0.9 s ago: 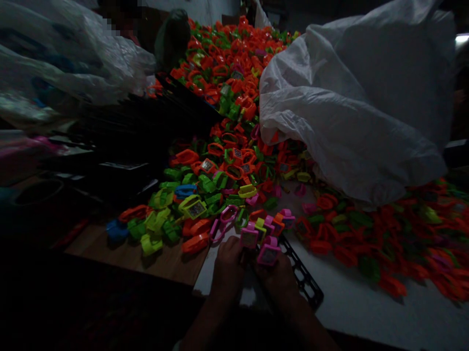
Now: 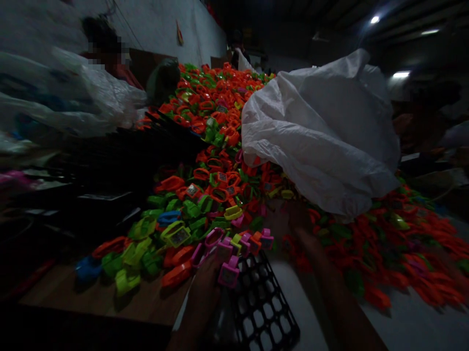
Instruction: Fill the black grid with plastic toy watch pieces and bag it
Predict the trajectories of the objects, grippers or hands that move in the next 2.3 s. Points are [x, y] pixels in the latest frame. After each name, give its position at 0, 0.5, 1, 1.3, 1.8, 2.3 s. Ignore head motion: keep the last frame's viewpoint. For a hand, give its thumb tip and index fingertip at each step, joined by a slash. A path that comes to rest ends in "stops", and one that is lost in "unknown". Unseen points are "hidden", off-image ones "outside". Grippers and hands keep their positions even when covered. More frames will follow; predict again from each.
pink toy watch: hidden hidden hidden [291, 204] [255, 264] [248, 268]
left hand: [220, 272]/[227, 254] [225, 294]/[225, 279] [228, 288]/[234, 282] [226, 288]/[233, 282] [228, 288]/[236, 282] [227, 289]/[235, 278]

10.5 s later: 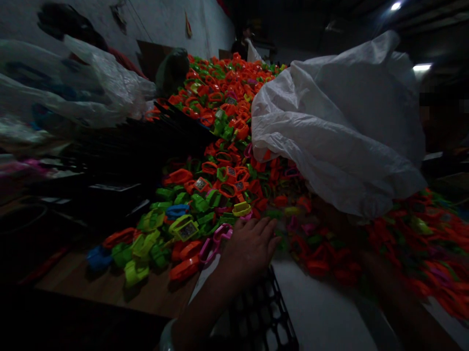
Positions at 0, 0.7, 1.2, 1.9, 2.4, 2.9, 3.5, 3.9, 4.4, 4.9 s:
orange toy watch: hidden [280, 252] [277, 241] stops
pink toy watch: hidden hidden hidden [327, 210] [258, 288] [251, 286] [241, 283] [235, 282] stops
green toy watch: hidden hidden hidden hidden hidden hidden hidden [295, 274] [283, 319] [280, 331]
small yellow hand tool: hidden hidden hidden hidden hidden hidden hidden [314, 286] [308, 315] [289, 311]
left hand: [280, 238]/[278, 222] [278, 236]/[278, 223] [282, 247]/[276, 225] [266, 242]/[263, 219] [257, 245]/[258, 222] [263, 248]/[257, 221] [251, 251]/[250, 224] [282, 303]/[284, 285] [283, 309]/[286, 304] [278, 316]/[282, 324]

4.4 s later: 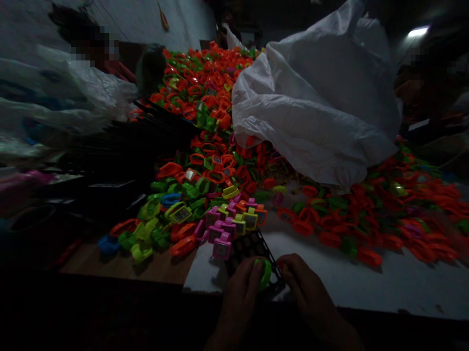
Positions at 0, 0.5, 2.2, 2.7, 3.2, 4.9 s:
black plastic grid tray: [251, 257] [251, 257] hidden hidden [232, 276] [240, 259]
green toy watch: [264, 273] [261, 281] hidden hidden [250, 244] [231, 244]
small yellow hand tool: [284, 267] [269, 267] hidden hidden hidden hidden
left hand: [262, 264]/[268, 263] [258, 271]/[264, 278] unknown
right hand: [283, 273]/[275, 270] [278, 280]/[264, 270] unknown

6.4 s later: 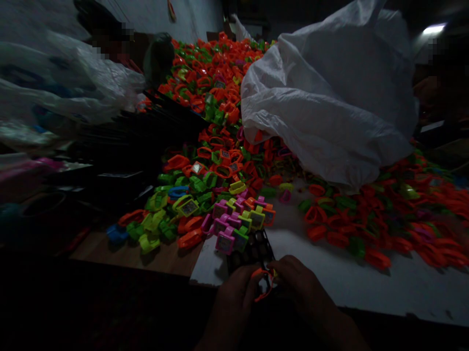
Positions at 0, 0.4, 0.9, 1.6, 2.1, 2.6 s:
orange toy watch: [262, 284] [261, 287] [257, 306] [260, 308] [258, 311] [265, 276]
left hand: [259, 274]/[265, 273] [260, 274]/[265, 282] [259, 283]/[255, 300] [259, 285]/[255, 303] [262, 288]/[254, 303] [249, 262]/[254, 297]
right hand: [278, 281]/[264, 273] [276, 279]/[263, 269] [268, 292]/[264, 292] [273, 295]/[263, 288] [269, 300]/[265, 299] [281, 266]/[272, 260]

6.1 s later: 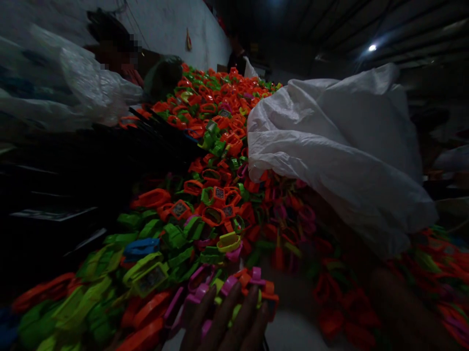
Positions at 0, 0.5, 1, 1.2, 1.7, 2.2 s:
orange toy watch: hidden hidden [303, 250] [320, 272] [280, 322] [286, 336]
small yellow hand tool: hidden hidden hidden [304, 294] [298, 350] hidden

